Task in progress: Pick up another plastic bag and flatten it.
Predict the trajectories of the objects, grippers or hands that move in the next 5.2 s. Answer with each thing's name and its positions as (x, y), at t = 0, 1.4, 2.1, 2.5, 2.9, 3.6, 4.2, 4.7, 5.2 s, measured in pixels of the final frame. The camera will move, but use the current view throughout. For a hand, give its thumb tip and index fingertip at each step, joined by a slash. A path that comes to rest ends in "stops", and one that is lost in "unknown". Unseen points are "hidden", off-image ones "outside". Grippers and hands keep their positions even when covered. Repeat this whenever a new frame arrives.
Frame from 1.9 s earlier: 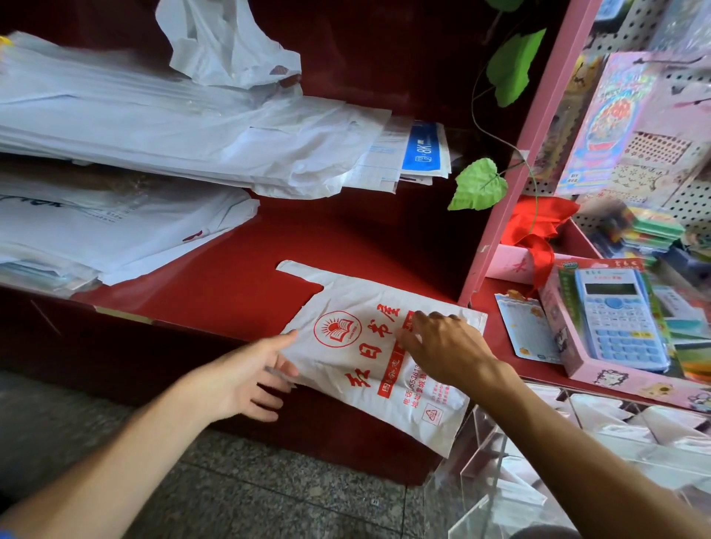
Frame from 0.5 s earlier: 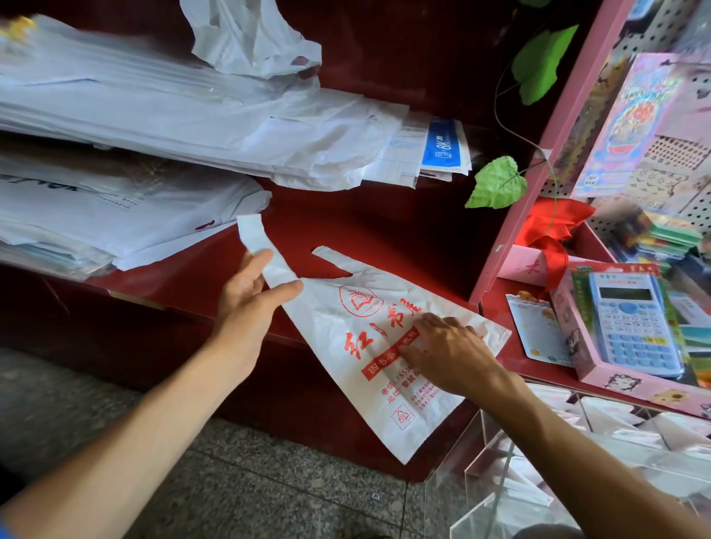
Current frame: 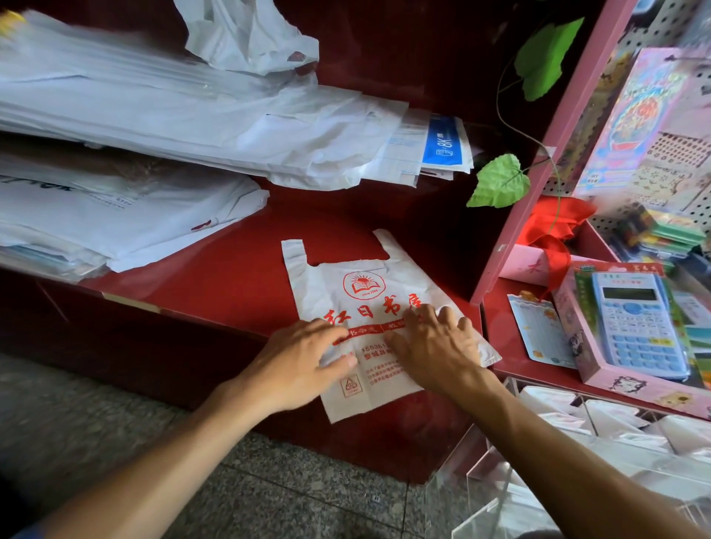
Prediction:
white plastic bag with red print: (370, 328) (371, 302) (371, 308) (374, 310) (372, 309) (374, 303) (374, 310) (366, 327) (363, 327)
left hand: (355, 355)/(345, 331) (288, 322)/(292, 328) (296, 307)/(283, 326) (301, 310)/(289, 329) (303, 311)/(288, 309) (360, 329)/(363, 303) (341, 359)/(322, 293) (259, 352)/(305, 317) (271, 332)/(296, 323)
right hand: (389, 329)/(407, 314) (429, 327)/(443, 347) (431, 314)/(448, 335) (434, 318)/(451, 336) (436, 318)/(456, 323) (368, 326)/(377, 299) (408, 338)/(437, 307) (419, 389)/(430, 315) (445, 355)/(432, 333)

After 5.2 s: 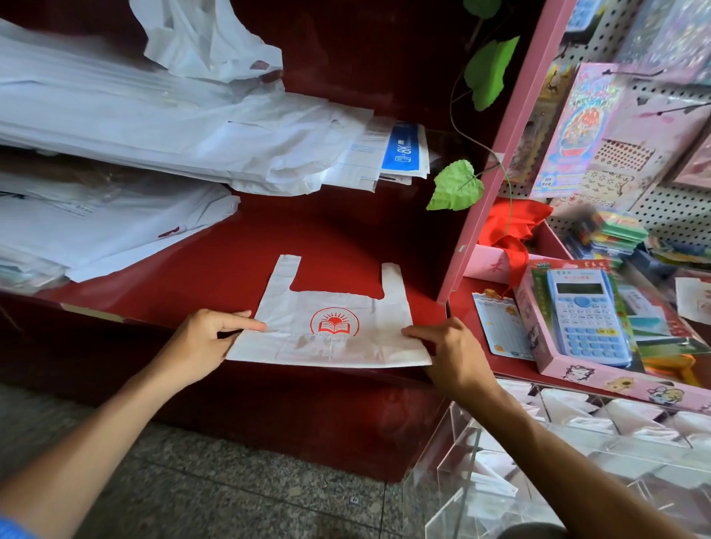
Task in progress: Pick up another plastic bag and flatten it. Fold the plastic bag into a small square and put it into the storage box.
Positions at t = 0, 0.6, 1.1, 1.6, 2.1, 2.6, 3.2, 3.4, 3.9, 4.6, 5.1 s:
white plastic bag with red print: (332, 329) (333, 309) (334, 316) (335, 313) (335, 318) (329, 335) (331, 352) (336, 349) (337, 310) (335, 321) (335, 318)
left hand: (240, 338)/(265, 327) (259, 319)/(256, 306) (264, 316)/(259, 320) (328, 313)/(334, 285) (323, 321)/(305, 284) (273, 369)/(282, 306) (237, 350)/(266, 326) (244, 336)/(260, 328) (261, 323)/(250, 324) (260, 327)/(270, 318) (259, 292)/(257, 305)
right hand: (412, 353)/(400, 332) (414, 328)/(416, 316) (417, 326)/(407, 321) (338, 305)/(339, 286) (352, 319)/(385, 294) (359, 381)/(396, 314) (413, 362)/(399, 342) (416, 351)/(404, 344) (413, 325)/(421, 332) (415, 332)/(410, 324) (413, 297)/(419, 280)

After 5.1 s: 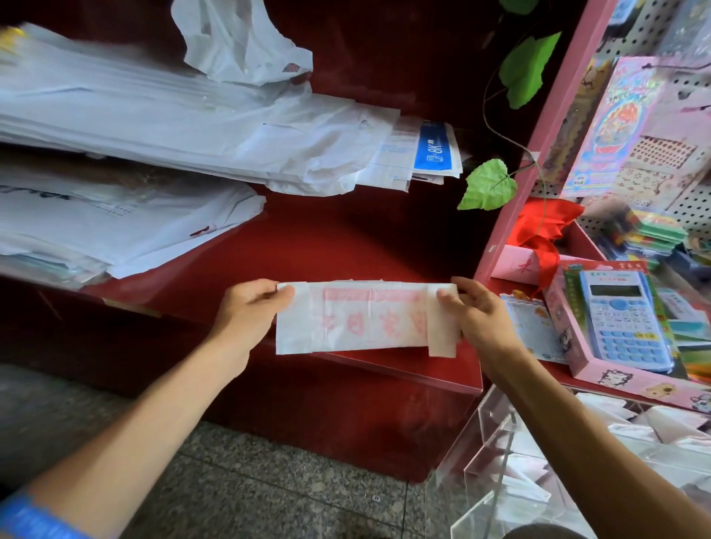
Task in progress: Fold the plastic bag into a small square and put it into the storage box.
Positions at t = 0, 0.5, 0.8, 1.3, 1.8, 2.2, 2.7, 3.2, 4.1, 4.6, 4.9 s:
white plastic bag with red print: (364, 317) (335, 296) (350, 300) (344, 308) (354, 306) (348, 305) (348, 308) (352, 307) (357, 309) (362, 317) (364, 321)
left hand: (291, 290)/(288, 303) (289, 310)/(288, 317) (330, 325)/(302, 329) (326, 357)/(337, 350) (327, 341)/(332, 345) (339, 346)/(337, 350) (318, 359)/(337, 344) (335, 342)/(324, 349) (334, 335)/(338, 336) (335, 352)/(341, 337) (337, 335)/(335, 322)
right hand: (442, 297)/(448, 281) (375, 330)/(373, 299) (353, 367)/(347, 330) (365, 358)/(361, 340) (379, 336)/(380, 346) (375, 354)/(367, 331) (376, 350)/(365, 339) (384, 332)/(388, 346) (392, 335)/(376, 323) (377, 350)/(377, 343) (387, 339)/(390, 330)

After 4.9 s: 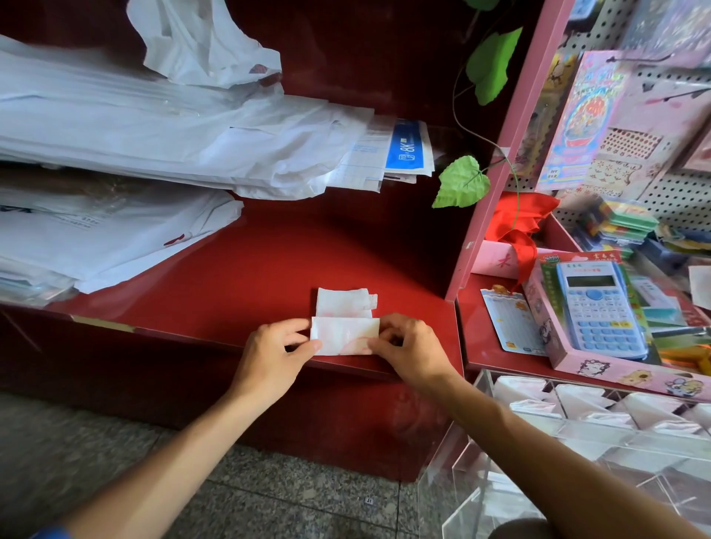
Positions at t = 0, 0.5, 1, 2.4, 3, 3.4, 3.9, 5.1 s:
white plastic bag with red print: (344, 325) (344, 324) (344, 329) (354, 328) (353, 340) (355, 346) (382, 366) (677, 492)
left hand: (318, 340)/(315, 327) (322, 347)/(330, 327) (328, 352)/(340, 319) (326, 339)/(323, 319) (338, 335)/(333, 319) (344, 347)/(345, 320) (370, 362)/(376, 342) (513, 452)/(506, 366)
right hand: (368, 342)/(372, 332) (369, 342)/(372, 322) (369, 353)/(350, 317) (370, 322)/(387, 344) (376, 328)/(376, 300) (364, 341)/(355, 313) (389, 370)/(371, 347) (673, 482)/(660, 466)

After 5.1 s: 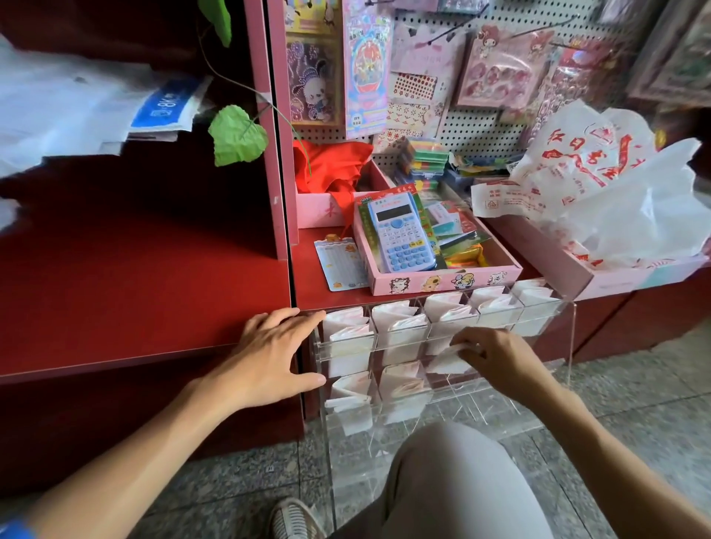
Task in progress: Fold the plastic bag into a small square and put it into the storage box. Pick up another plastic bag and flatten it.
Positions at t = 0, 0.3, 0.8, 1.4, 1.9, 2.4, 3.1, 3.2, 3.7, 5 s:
white plastic bag with red print: (451, 360) (442, 378) (414, 381) hidden hidden hidden hidden hidden hidden hidden
white plastic bag with red print: outside outside outside outside outside outside outside outside outside (81, 394)
left hand: (326, 376)/(325, 304) (329, 375)/(325, 304) (228, 332)/(218, 285) outside outside outside outside outside outside outside
right hand: (460, 353)/(451, 346) (449, 361)/(440, 352) (301, 278)/(312, 291) outside outside outside outside outside outside (128, 333)/(160, 369)

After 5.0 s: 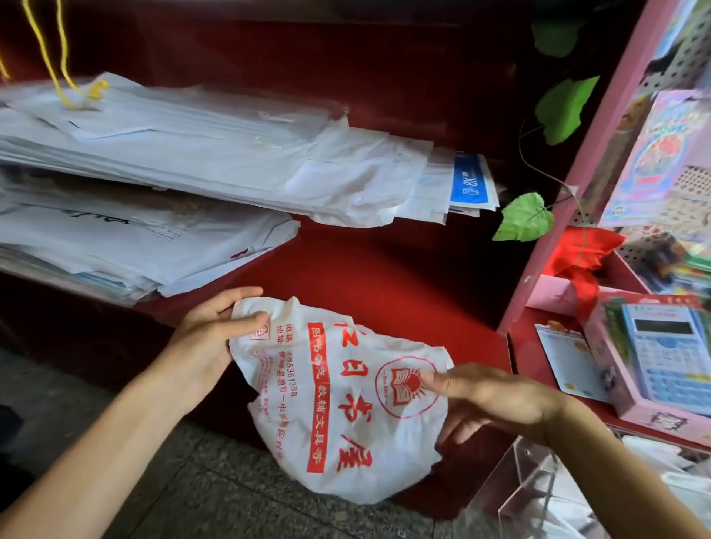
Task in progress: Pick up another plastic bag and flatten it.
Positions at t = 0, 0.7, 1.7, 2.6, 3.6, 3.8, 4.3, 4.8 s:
white plastic bag with red print: (339, 398) (324, 398) (303, 401) (325, 440) (331, 449) (337, 431) (327, 444) (398, 404)
left hand: (266, 322)/(267, 291) (251, 320)/(257, 302) (224, 314)/(228, 296) (314, 350)/(318, 329) (347, 397)/(331, 379) (334, 371)/(317, 366) (364, 367)/(349, 368) (286, 359)/(297, 346)
right hand: (417, 375)/(413, 410) (425, 398)/(412, 369) (465, 359)/(450, 322) (377, 380)/(376, 343) (375, 385)/(375, 385) (394, 371)/(398, 385) (357, 390)/(359, 380) (458, 319)/(453, 331)

